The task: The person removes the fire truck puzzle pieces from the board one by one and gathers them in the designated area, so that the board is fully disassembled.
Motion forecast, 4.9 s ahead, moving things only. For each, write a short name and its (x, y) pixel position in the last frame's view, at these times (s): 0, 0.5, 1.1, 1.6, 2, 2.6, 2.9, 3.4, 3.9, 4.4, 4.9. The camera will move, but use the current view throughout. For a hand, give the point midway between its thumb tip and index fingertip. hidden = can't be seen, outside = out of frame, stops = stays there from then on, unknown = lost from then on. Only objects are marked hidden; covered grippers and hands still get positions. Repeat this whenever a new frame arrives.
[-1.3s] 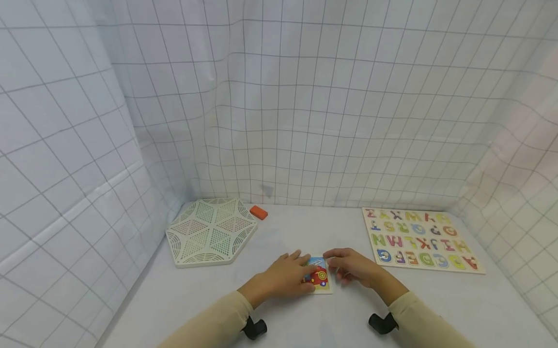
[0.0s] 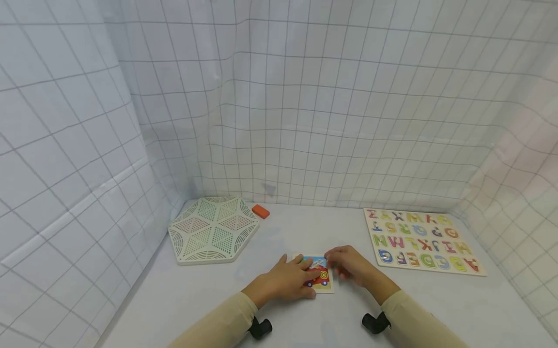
blue sky corner puzzle piece: (322, 262) (322, 261) (322, 260) (332, 255) (368, 254) (368, 266) stops
right hand: (316, 257) (315, 256) (314, 259) (326, 255) (360, 254) (362, 266) (357, 263) (331, 259) (309, 263) stops

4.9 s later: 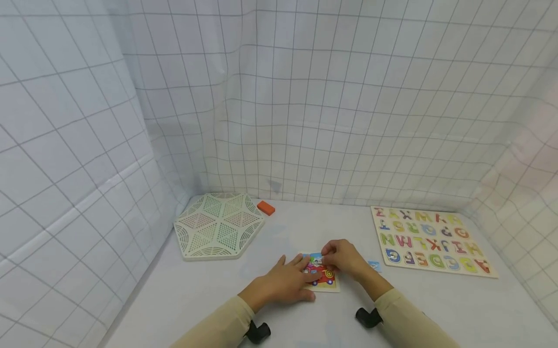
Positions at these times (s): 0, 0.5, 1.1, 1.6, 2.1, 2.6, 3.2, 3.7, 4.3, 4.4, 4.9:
blue and green edge puzzle piece: (316, 259) (317, 260) (342, 248) (361, 262) stops
right hand: (313, 258) (313, 261) (341, 250) (359, 262) (358, 265) (342, 259) (300, 261) stops

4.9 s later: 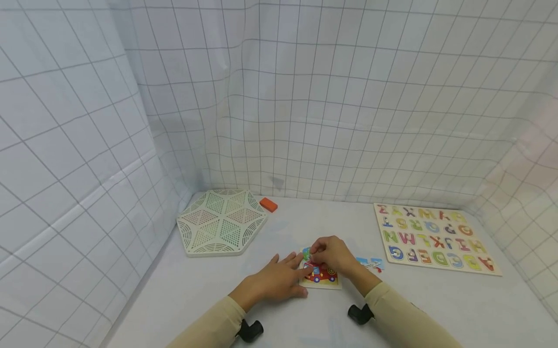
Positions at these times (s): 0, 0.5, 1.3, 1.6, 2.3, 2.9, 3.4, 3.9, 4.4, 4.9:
green tree corner puzzle piece: (308, 254) (328, 242) (345, 258) stops
right hand: (301, 256) (321, 242) (340, 261) (342, 259) (334, 257) (323, 265) (324, 266) (325, 264) (324, 262) (327, 256)

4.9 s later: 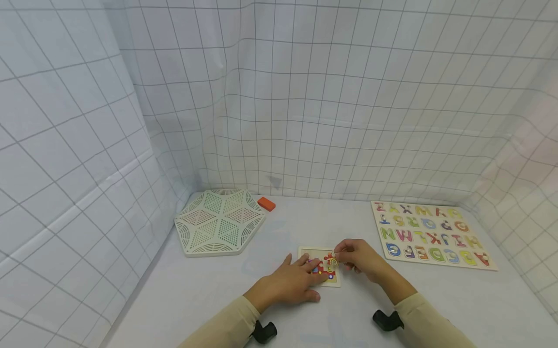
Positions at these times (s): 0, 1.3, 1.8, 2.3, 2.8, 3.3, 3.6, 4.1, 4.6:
red puzzle piece with yellow hose reel: (330, 260) (378, 274) stops
right hand: (325, 254) (371, 269) (371, 269) (373, 274) (361, 264) (322, 259) (314, 262) stops

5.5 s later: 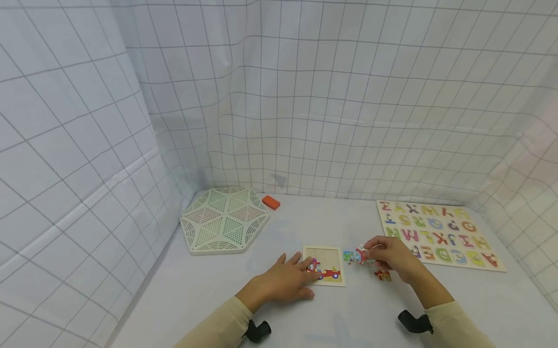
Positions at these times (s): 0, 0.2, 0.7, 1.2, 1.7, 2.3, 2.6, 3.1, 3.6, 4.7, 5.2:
red puzzle piece with blue window: (362, 255) (372, 262) (367, 273) stops
puzzle piece with truck's cartoon eyes: (313, 266) (313, 266) (313, 266) (313, 266) (313, 266) (313, 266) (313, 266) (312, 266) (313, 265) (353, 270) (352, 271)
right hand: (354, 251) (362, 257) (359, 270) (361, 261) (357, 263) (317, 260) (307, 263) (308, 263) (309, 263) (347, 271) (346, 268)

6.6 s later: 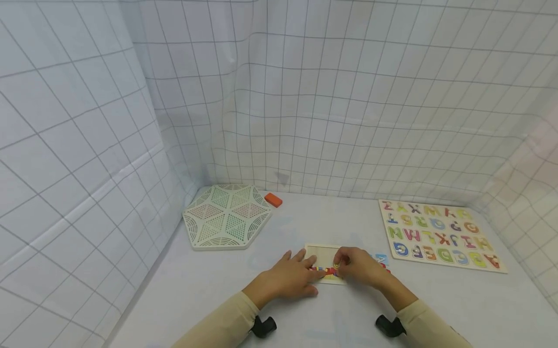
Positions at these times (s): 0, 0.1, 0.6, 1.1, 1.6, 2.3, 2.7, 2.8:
yellow corner puzzle piece with wheel: (335, 274) (336, 274) (336, 273) (363, 272) (391, 293) stops
left hand: (314, 284) (314, 284) (313, 284) (313, 284) (313, 285) (313, 285) (309, 278) (307, 269)
right hand: (328, 269) (327, 267) (329, 266) (354, 262) (381, 285) (378, 273) (362, 253) (351, 251)

